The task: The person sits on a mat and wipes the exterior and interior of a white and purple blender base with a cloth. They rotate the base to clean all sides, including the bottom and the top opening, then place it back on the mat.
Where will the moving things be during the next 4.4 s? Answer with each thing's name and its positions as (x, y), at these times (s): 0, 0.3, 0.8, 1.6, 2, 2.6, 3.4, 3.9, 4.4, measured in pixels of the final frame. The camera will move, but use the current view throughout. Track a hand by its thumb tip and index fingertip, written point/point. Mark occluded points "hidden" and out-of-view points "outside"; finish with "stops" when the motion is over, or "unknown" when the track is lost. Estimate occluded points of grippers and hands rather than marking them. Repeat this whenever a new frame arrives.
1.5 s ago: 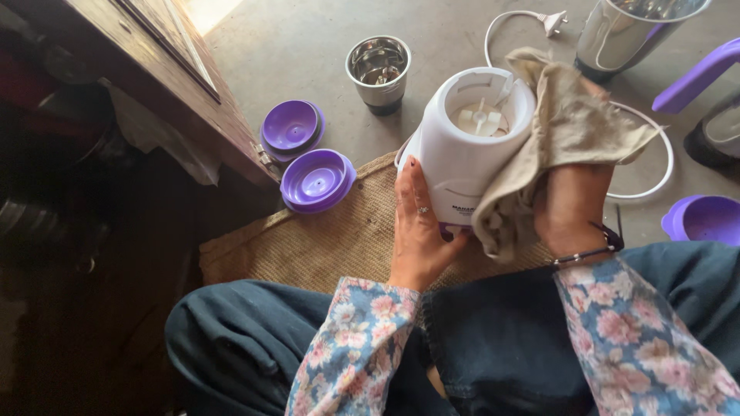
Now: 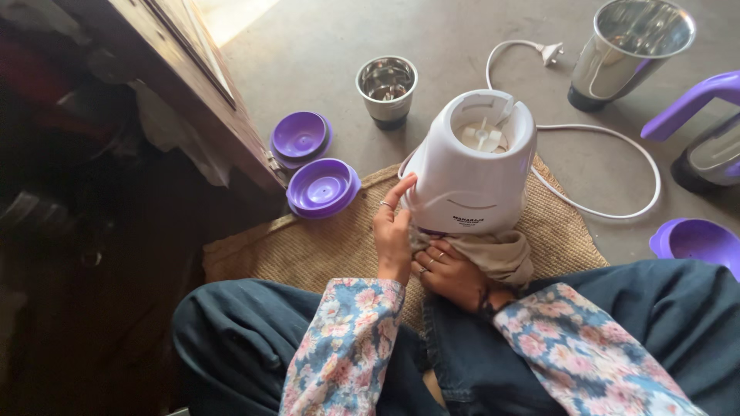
white and purple blender base: (474, 165) (474, 161) (472, 164) (470, 168) (471, 171) (449, 179) (471, 167) (452, 189) (479, 156)
beige cleaning cloth: (497, 254) (451, 213) (475, 242) (474, 261) (472, 267) (507, 137) (533, 165) (495, 83) (462, 181)
left hand: (405, 211)/(414, 179) (408, 213)/(408, 183) (412, 211)/(406, 181) (416, 214)/(406, 183) (411, 212)/(405, 183) (418, 204)/(409, 185) (419, 202)/(407, 179) (408, 199)/(400, 183) (376, 195)/(395, 179)
right hand: (426, 276)/(414, 261) (463, 248)/(445, 230) (458, 270)/(443, 246) (454, 279)/(435, 250) (453, 287)/(436, 257) (513, 183)/(521, 132) (555, 152)/(542, 134) (407, 147)/(409, 141) (399, 239)/(370, 222)

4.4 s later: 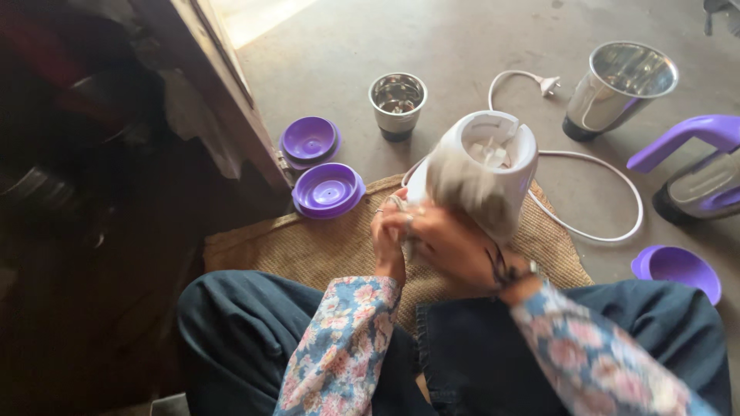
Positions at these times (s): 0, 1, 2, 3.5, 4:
white and purple blender base: (486, 171) (477, 192) (475, 206) (486, 178) (492, 179)
beige cleaning cloth: (472, 191) (432, 131) (474, 140) (483, 108) (416, 158)
left hand: (385, 199)/(404, 186) (413, 114)/(391, 95) (470, 105)/(470, 105) (479, 107)/(492, 126) (416, 164)/(421, 160)
right hand: (407, 241)/(381, 221) (478, 135)/(468, 112) (501, 127)/(493, 103) (530, 143)/(511, 118) (539, 140)/(519, 113)

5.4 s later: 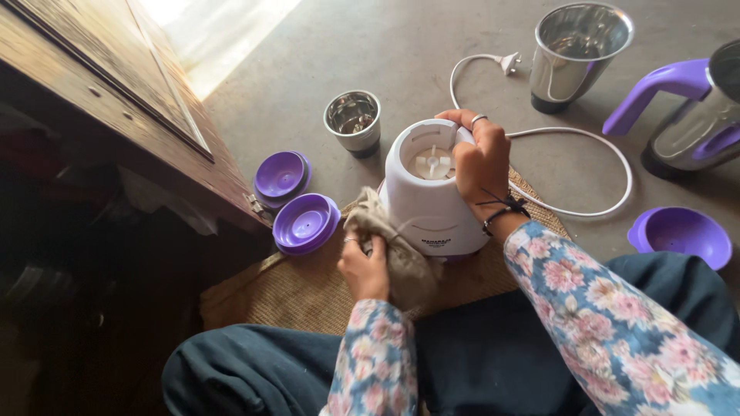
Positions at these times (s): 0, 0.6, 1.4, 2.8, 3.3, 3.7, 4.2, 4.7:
white and purple blender base: (434, 193) (428, 199) (449, 185) (428, 201) (424, 185) (425, 183) (434, 198) (434, 198)
beige cleaning cloth: (399, 254) (404, 155) (421, 196) (421, 271) (376, 181) (360, 218) (396, 278) (456, 294)
left hand: (376, 232)/(363, 227) (384, 120)/(387, 123) (429, 175)/(388, 149) (399, 245)/(377, 230) (389, 121)/(419, 123) (373, 176)/(385, 170) (368, 238)/(383, 247) (437, 261)/(437, 248)
right hand: (465, 146)/(442, 120) (457, 150)/(439, 121) (462, 142)/(445, 124) (466, 158)/(444, 126) (456, 150)/(436, 123) (459, 148)/(437, 118) (479, 276)/(492, 228) (461, 276)/(458, 240)

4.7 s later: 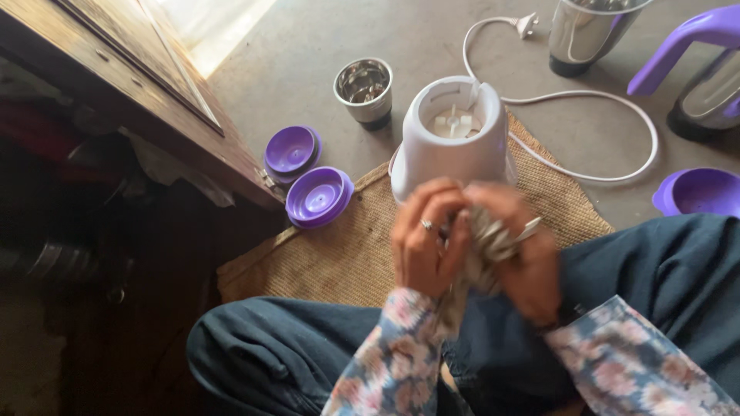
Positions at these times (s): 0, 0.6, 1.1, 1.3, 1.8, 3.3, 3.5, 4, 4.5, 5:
white and purple blender base: (451, 150) (446, 152) (448, 154) (436, 151) (441, 150) (445, 155) (429, 156) (443, 154) stops
beige cleaning cloth: (480, 248) (465, 212) (501, 208) (499, 146) (484, 202) (502, 180) (486, 131) (508, 183) (486, 174) (510, 158)
left hand: (460, 216)/(460, 203) (438, 185)/(404, 147) (435, 204)/(397, 161) (433, 201)/(396, 161) (428, 198)/(391, 163) (438, 206)/(396, 169) stops
right hand: (484, 233)/(482, 195) (446, 230)/(470, 183) (490, 198)/(565, 142) (476, 154)/(531, 93) (464, 210)/(500, 163) (496, 187)/(520, 116) (474, 145)/(499, 73) (503, 193)/(511, 162) (488, 188)/(509, 116) (507, 142)/(501, 133)

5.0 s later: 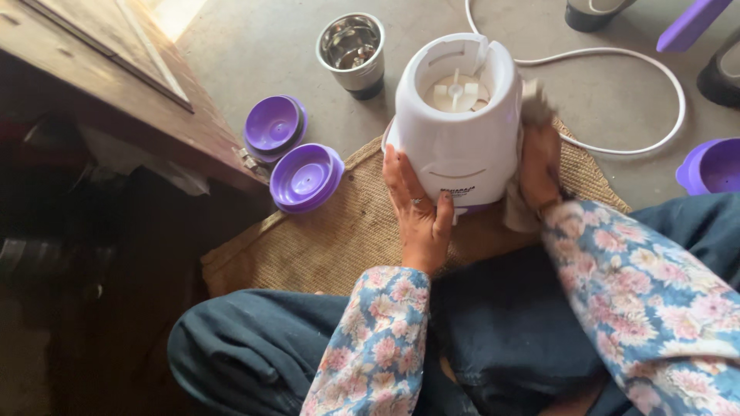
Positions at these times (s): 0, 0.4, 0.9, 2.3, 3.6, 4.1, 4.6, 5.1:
white and purple blender base: (457, 129) (459, 134) (456, 125) (459, 131) (444, 134) (457, 135) (419, 132) (449, 134)
beige cleaning cloth: (530, 133) (526, 156) (521, 150) (519, 184) (504, 179) (422, 203) (469, 114) (526, 167)
left hand: (448, 194)/(401, 151) (449, 195)/(403, 156) (449, 192)/(403, 152) (449, 194)/(401, 154) (405, 186)/(395, 153) (350, 177)/(371, 157) (408, 183)/(381, 151) (422, 186)/(383, 153)
right hand: (528, 115)/(519, 104) (532, 139)/(515, 136) (520, 173)/(520, 160) (518, 194)/(549, 146) (498, 162)/(504, 151) (413, 241)/(403, 231) (453, 165)/(449, 123) (531, 170)/(520, 169)

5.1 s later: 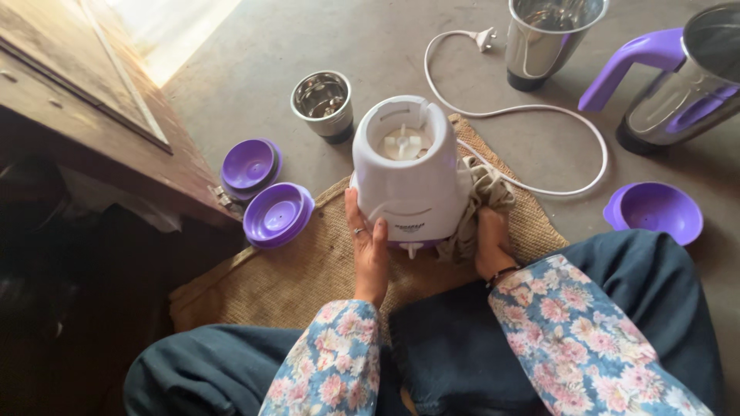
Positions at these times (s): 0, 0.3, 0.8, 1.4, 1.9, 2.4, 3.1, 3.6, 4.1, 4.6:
white and purple blender base: (406, 173) (413, 172) (408, 176) (400, 231) (398, 227) (413, 253) (408, 242) (407, 262) (401, 241) (401, 264)
beige cleaning cloth: (480, 202) (482, 180) (483, 174) (414, 190) (474, 162) (353, 220) (440, 144) (332, 232) (439, 145) (390, 231)
left hand: (383, 218)/(349, 188) (394, 178)/(353, 147) (383, 162)/(363, 117) (352, 242)/(358, 189) (340, 236)/(371, 189) (338, 237)/(327, 200) (347, 240)/(362, 199) (324, 237)/(334, 200) (314, 231)/(336, 192) (319, 240)/(342, 205)
right hand: (484, 206)/(475, 204) (487, 186)/(490, 160) (477, 164)/(466, 151) (434, 223)/(401, 201) (477, 172)/(466, 157) (361, 243)/(337, 225) (447, 159)/(436, 149) (335, 255)/(318, 234) (447, 156)/(434, 150) (390, 260)/(386, 235)

